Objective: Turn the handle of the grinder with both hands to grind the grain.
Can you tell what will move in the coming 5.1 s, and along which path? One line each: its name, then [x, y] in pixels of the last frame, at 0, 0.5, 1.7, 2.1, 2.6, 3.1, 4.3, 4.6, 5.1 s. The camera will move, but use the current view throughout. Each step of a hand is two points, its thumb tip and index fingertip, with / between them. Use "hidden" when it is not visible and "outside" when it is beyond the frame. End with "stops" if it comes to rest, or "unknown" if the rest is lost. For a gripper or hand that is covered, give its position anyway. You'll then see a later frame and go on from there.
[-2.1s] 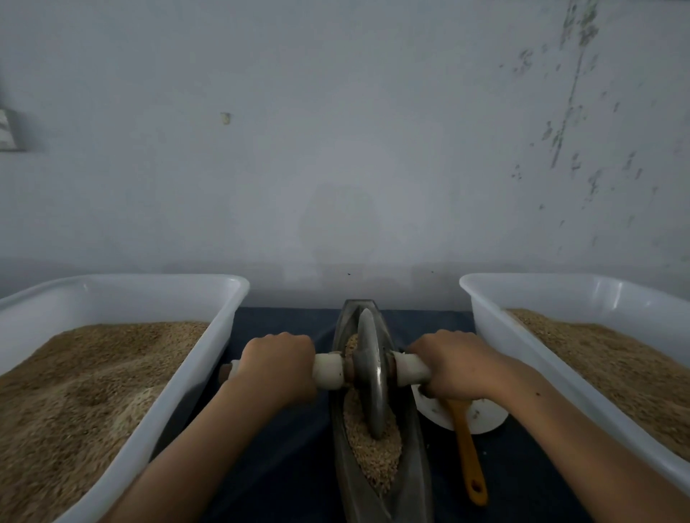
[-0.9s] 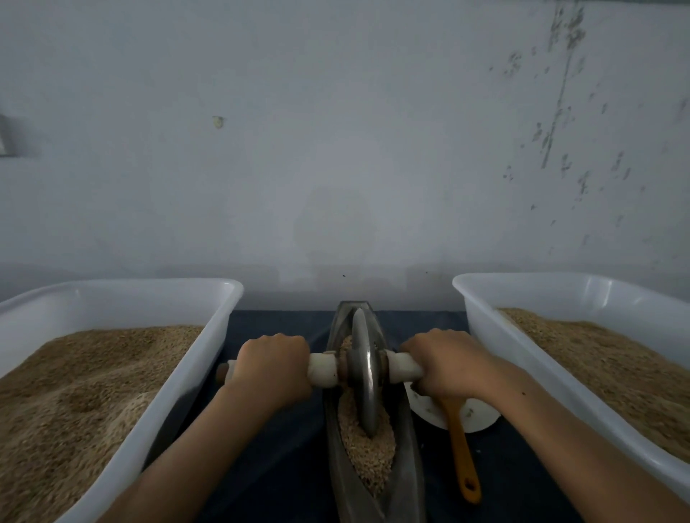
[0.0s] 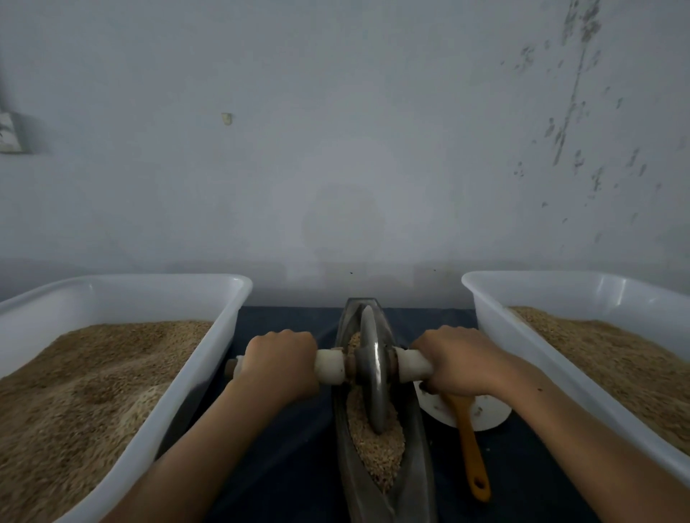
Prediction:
left hand: [312, 369]/[306, 353] [311, 366]/[309, 347] [318, 350]/[316, 334] [310, 370]/[308, 351] [313, 372]/[307, 352] [315, 359]/[311, 344] [314, 353]/[314, 339] [311, 366]/[308, 349] [315, 349]/[316, 337]
right hand: [418, 379]/[415, 364] [412, 377]/[408, 358] [412, 351]/[412, 346] [419, 379]/[411, 362] [420, 380]/[413, 364] [415, 355]/[408, 346] [416, 353]/[408, 346] [420, 376]/[413, 361] [416, 352]/[410, 346]

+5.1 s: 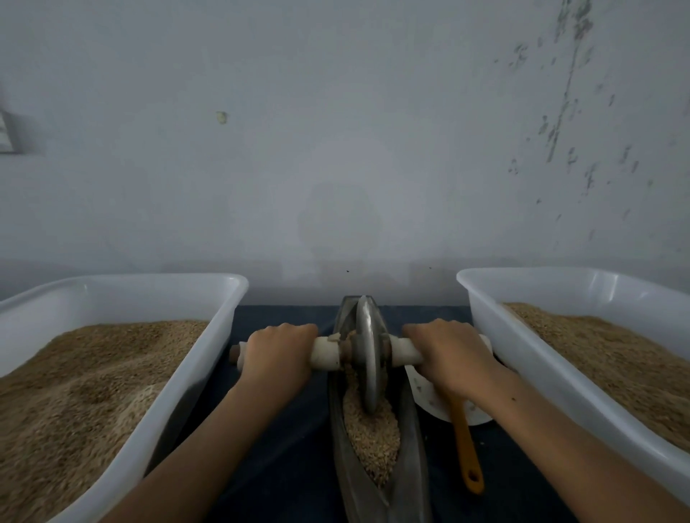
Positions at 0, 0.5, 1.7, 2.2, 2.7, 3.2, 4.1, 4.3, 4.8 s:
left hand: [312, 347]/[312, 335] [306, 362]/[304, 346] [308, 369]/[305, 347] [314, 347]/[312, 330] [312, 354]/[310, 339] [308, 372]/[304, 349] [313, 351]/[309, 337] [312, 355]/[309, 339] [316, 349]/[314, 333]
right hand: [411, 348]/[405, 342] [416, 367]/[408, 355] [419, 375]/[410, 361] [413, 347]/[405, 341] [416, 355]/[408, 348] [418, 380]/[410, 363] [413, 347]/[404, 341] [412, 354]/[405, 346] [411, 344]/[405, 340]

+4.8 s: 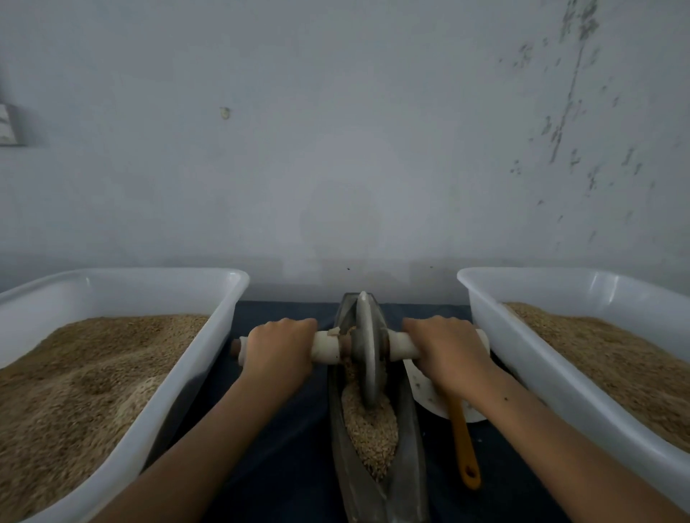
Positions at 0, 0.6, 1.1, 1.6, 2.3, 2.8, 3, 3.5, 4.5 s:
left hand: [316, 344]/[314, 329] [311, 349]/[311, 335] [309, 368]/[305, 344] [310, 360]/[305, 341] [310, 358]/[308, 339] [318, 344]/[313, 331] [312, 352]/[309, 336] [317, 343]/[312, 327] [312, 347]/[308, 332]
right hand: [410, 342]/[405, 337] [412, 351]/[401, 343] [414, 376]/[406, 359] [413, 364]/[404, 353] [414, 366]/[405, 353] [412, 346]/[408, 343] [413, 361]/[405, 350] [411, 341]/[405, 336] [410, 353]/[404, 345]

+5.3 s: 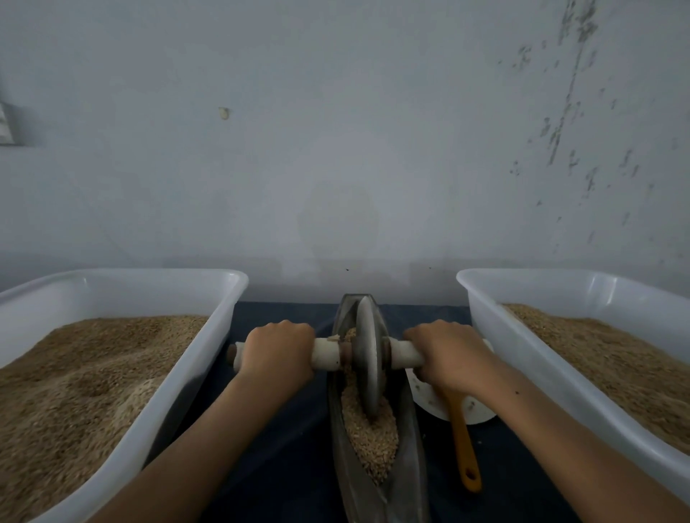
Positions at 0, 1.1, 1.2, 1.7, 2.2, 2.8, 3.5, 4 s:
left hand: [310, 350]/[308, 334] [306, 367]/[302, 347] [308, 352]/[305, 337] [306, 370]/[301, 347] [314, 345]/[310, 332] [315, 341]/[312, 329] [315, 353]/[315, 337] [311, 367]/[309, 346]
right hand: [413, 358]/[403, 347] [418, 368]/[406, 354] [416, 353]/[403, 347] [421, 376]/[411, 359] [413, 344]/[403, 338] [414, 342]/[402, 335] [414, 355]/[401, 345] [417, 374]/[405, 356]

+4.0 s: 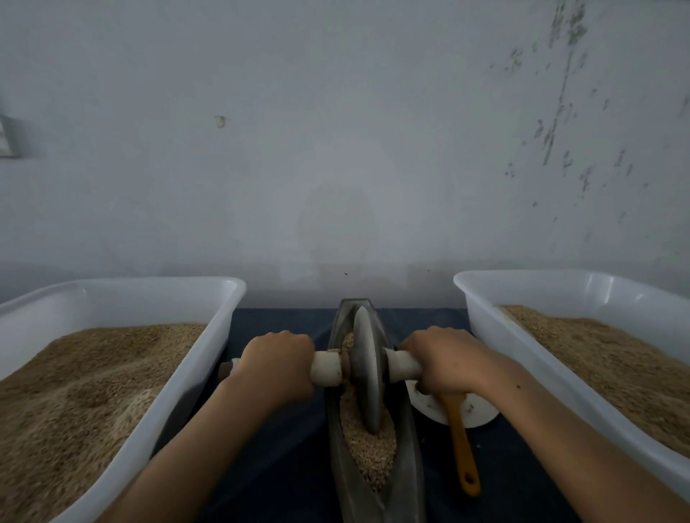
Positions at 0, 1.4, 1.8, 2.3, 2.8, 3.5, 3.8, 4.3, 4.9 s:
left hand: [309, 373]/[308, 352] [316, 357]/[314, 341] [317, 354]/[313, 343] [310, 370]/[309, 351] [318, 351]/[314, 336] [318, 351]/[314, 335] [311, 375]/[306, 354] [315, 362]/[313, 343] [323, 349]/[317, 336]
right hand: [415, 378]/[403, 360] [410, 360]/[398, 350] [408, 356]/[396, 348] [414, 372]/[401, 358] [408, 350]/[403, 346] [407, 350]/[404, 348] [414, 379]/[405, 365] [406, 367]/[400, 353] [403, 350]/[400, 348]

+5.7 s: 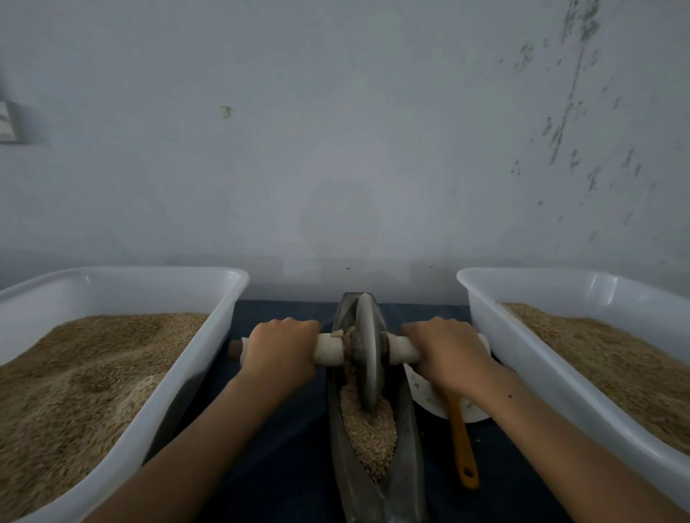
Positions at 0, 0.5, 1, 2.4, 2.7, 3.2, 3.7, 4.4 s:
left hand: [320, 345]/[316, 330] [316, 346]/[314, 333] [312, 368]/[306, 350] [314, 365]/[308, 346] [319, 343]/[315, 330] [311, 367]/[307, 347] [318, 347]/[314, 332] [317, 352]/[314, 335]
right hand: [408, 349]/[404, 345] [409, 352]/[404, 349] [413, 375]/[406, 358] [413, 377]/[406, 359] [407, 346]/[401, 340] [414, 377]/[406, 357] [409, 353]/[403, 346] [408, 355]/[400, 346]

